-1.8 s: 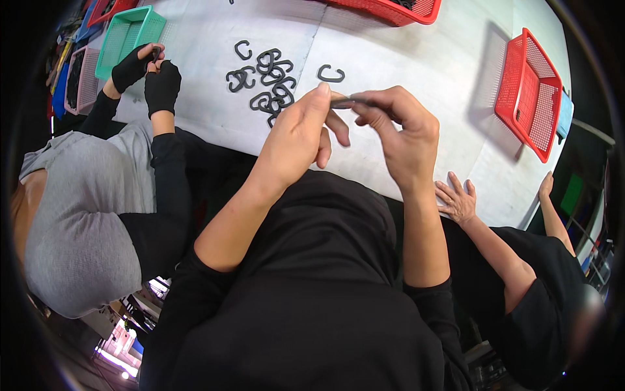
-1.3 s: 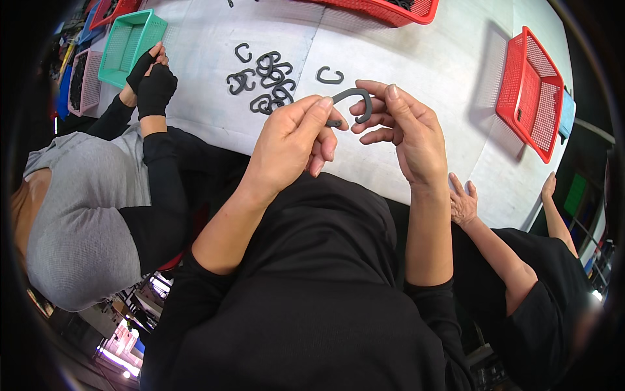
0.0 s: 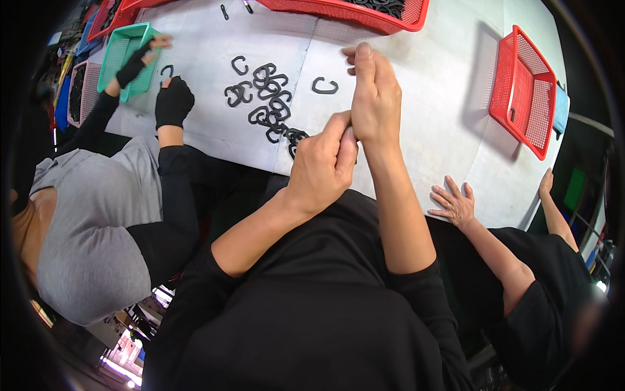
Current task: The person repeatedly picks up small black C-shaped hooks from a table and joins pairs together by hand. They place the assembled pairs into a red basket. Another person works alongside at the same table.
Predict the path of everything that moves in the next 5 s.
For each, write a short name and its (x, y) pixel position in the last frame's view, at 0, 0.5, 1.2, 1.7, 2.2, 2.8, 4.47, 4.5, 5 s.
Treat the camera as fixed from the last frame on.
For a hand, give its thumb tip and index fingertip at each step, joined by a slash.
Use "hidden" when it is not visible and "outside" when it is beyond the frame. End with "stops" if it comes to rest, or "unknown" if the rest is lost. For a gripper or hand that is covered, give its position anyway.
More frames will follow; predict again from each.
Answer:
black C-shaped hook: (325, 87) (325, 87) (324, 72) (358, 100) (358, 127) (357, 125) (342, 109) (341, 108) (344, 114)
left hand: (347, 129)/(356, 118) (340, 116)/(354, 121) (321, 82)/(318, 75) (342, 95)/(352, 112) (333, 113)/(346, 99) (334, 117)/(344, 107) (319, 112)/(326, 102) (317, 111)/(324, 101) (324, 112)/(339, 115)
right hand: (360, 53)/(339, 64) (362, 83)/(352, 95) (388, 45)/(387, 38) (372, 98)/(366, 87) (377, 141)/(371, 124) (373, 139)/(370, 122) (369, 107)/(349, 96) (370, 107)/(354, 94) (366, 114)/(348, 116)

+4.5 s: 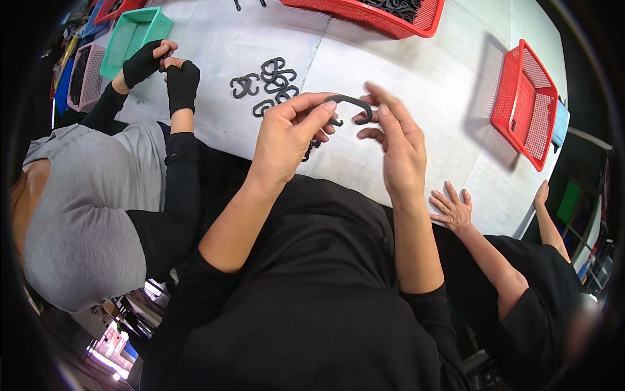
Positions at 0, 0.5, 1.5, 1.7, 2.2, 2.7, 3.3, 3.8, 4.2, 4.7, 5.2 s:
black C-shaped hook: (353, 105) (357, 110) (294, 104) (292, 123) (289, 121) (379, 26) hidden hidden hidden hidden hidden
black C-shaped hook: hidden hidden hidden hidden hidden hidden (323, 104) (348, 104) (369, 93) (364, 99) (365, 98)
black C-shaped hook: hidden hidden hidden hidden hidden hidden (323, 112) (345, 113) (354, 107) (358, 113) (361, 113)
left hand: (329, 106)/(335, 97) (337, 107)/(350, 111) (289, 61)/(325, 49) (287, 61)/(323, 55) (280, 64)/(313, 62) (262, 78)/(274, 75) (320, 102)/(320, 95) (344, 107)/(342, 70) (351, 93)/(355, 73) (350, 103)/(350, 86) (355, 104)/(346, 85)
right hand: (382, 106)/(366, 91) (378, 112)/(359, 113) (304, 125)/(302, 100) (310, 145)/(305, 121) (307, 142)/(298, 117) (394, 28)/(387, 30) (365, 90)/(365, 78) (360, 110)/(358, 96) (372, 98)/(374, 88) (368, 111)/(371, 101) (368, 110)/(373, 100)

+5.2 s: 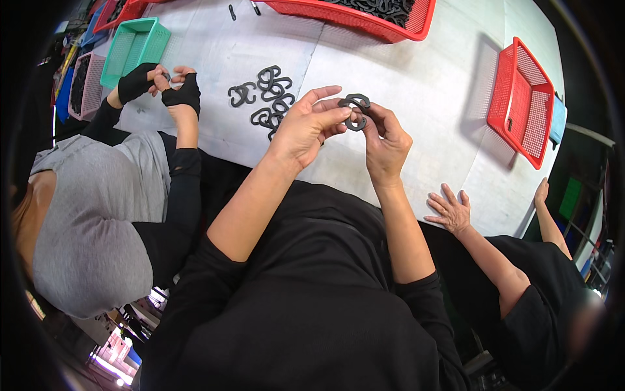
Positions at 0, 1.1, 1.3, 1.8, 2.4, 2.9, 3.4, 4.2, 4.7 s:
black C-shaped hook: (357, 104) (354, 105) (364, 99) (361, 111) (355, 112) (354, 121) (354, 130) (348, 117) (351, 136)
black C-shaped hook: (353, 119) (351, 123) (335, 107) hidden hidden (297, 110) stops
left hand: (347, 110)/(339, 91) (339, 119)/(338, 96) (328, 111)/(322, 93) (320, 96)/(338, 99) (337, 117)/(343, 107) (348, 132)/(348, 118) (345, 134)/(350, 129) (339, 120)/(347, 115) (343, 114)/(350, 113)
right hand: (361, 115)/(366, 106) (358, 119)/(362, 113) (371, 113)/(375, 107) (377, 123)/(372, 120) (365, 126)/(361, 115) (349, 57)/(346, 50) (374, 41)/(347, 46) (359, 49)/(360, 51) (350, 49)/(353, 44)

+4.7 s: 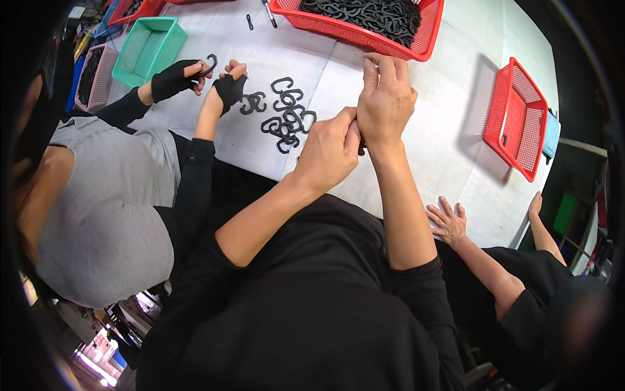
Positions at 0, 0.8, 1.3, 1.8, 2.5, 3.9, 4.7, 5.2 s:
black C-shaped hook: (361, 145) (366, 137) (368, 133) (360, 112) hidden hidden hidden hidden
black C-shaped hook: (308, 121) (308, 121) (308, 121) (308, 121) (308, 121) (355, 130) (364, 140) (364, 133)
left hand: (355, 124)/(361, 123) (350, 145)/(354, 148) (354, 129)/(365, 120) (336, 94)/(350, 99) (312, 85)/(312, 87) (331, 119)/(335, 116) (338, 128)/(347, 128) (351, 126)/(358, 123)
right hand: (365, 65)/(367, 61) (351, 74)/(345, 62) (388, 76)/(390, 66) (371, 115)/(367, 112) (401, 39)/(396, 39) (368, 144)/(368, 126) (393, 140)/(372, 143) (387, 132)/(372, 122)

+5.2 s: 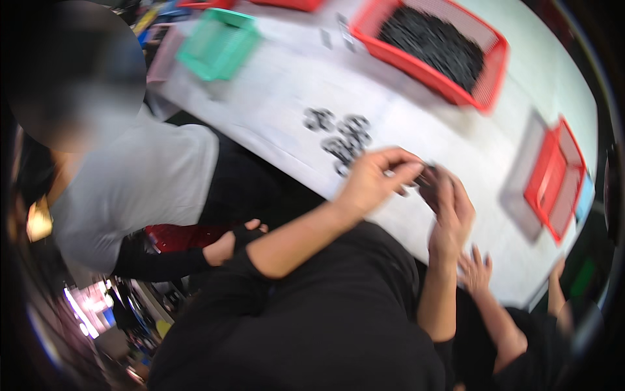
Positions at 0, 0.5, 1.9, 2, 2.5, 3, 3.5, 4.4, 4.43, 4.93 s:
black C-shaped hook: (426, 176) (380, 168) (307, 137) (301, 135) hidden hidden hidden hidden hidden hidden
black C-shaped hook: hidden hidden hidden hidden hidden hidden (403, 143) (415, 163) stops
left hand: (417, 167)/(422, 165) (331, 96)/(364, 66) (255, 92)/(291, 58) (258, 89)/(302, 57) (299, 63)/(320, 61) (357, 130)/(353, 122) (394, 140)/(395, 142) (403, 147)/(409, 157) (403, 147)/(409, 157) (405, 141)/(412, 156)
right hand: (445, 179)/(434, 167) (380, 167)/(375, 152) (313, 126)/(309, 121) (313, 133)/(306, 124) (414, 86)/(415, 77) (430, 111)/(440, 90) (419, 146)/(415, 139) (432, 168)/(418, 167) (435, 168)/(418, 168) (445, 165)/(421, 168)

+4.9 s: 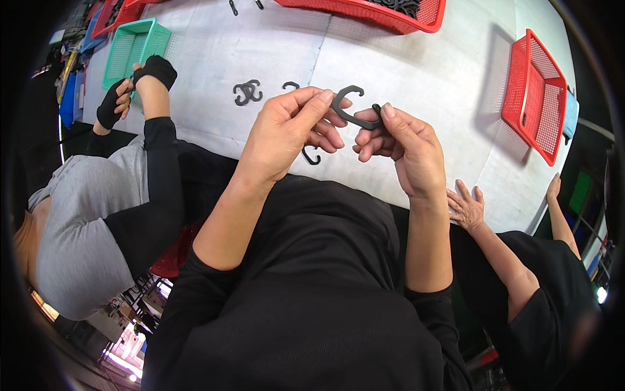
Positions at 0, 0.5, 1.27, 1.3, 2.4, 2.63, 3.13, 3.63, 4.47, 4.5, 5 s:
black C-shaped hook: (353, 113) (354, 115) (299, 144) (303, 142) (285, 127) (282, 123) (337, 112) (357, 112) (393, 114) (400, 105) hidden
left hand: (326, 92)/(344, 106) (328, 90)/(343, 105) (222, 63)/(260, 42) (223, 64)/(261, 42) (261, 71)/(297, 53) (267, 73)/(304, 58) (322, 98)/(330, 90) (255, 44)/(311, 21) (338, 12)/(376, 15) (327, 10)/(361, 9) (285, 95)/(280, 86)
right hand: (391, 106)/(361, 117) (386, 106)/(361, 110) (314, 139)/(302, 124) (319, 132)/(304, 122) (289, 134)/(280, 113) (300, 143)/(290, 127) (351, 101)/(345, 81) (322, 136)/(315, 100) (392, 140)/(404, 112) (399, 129)/(407, 105) (387, 1)/outside

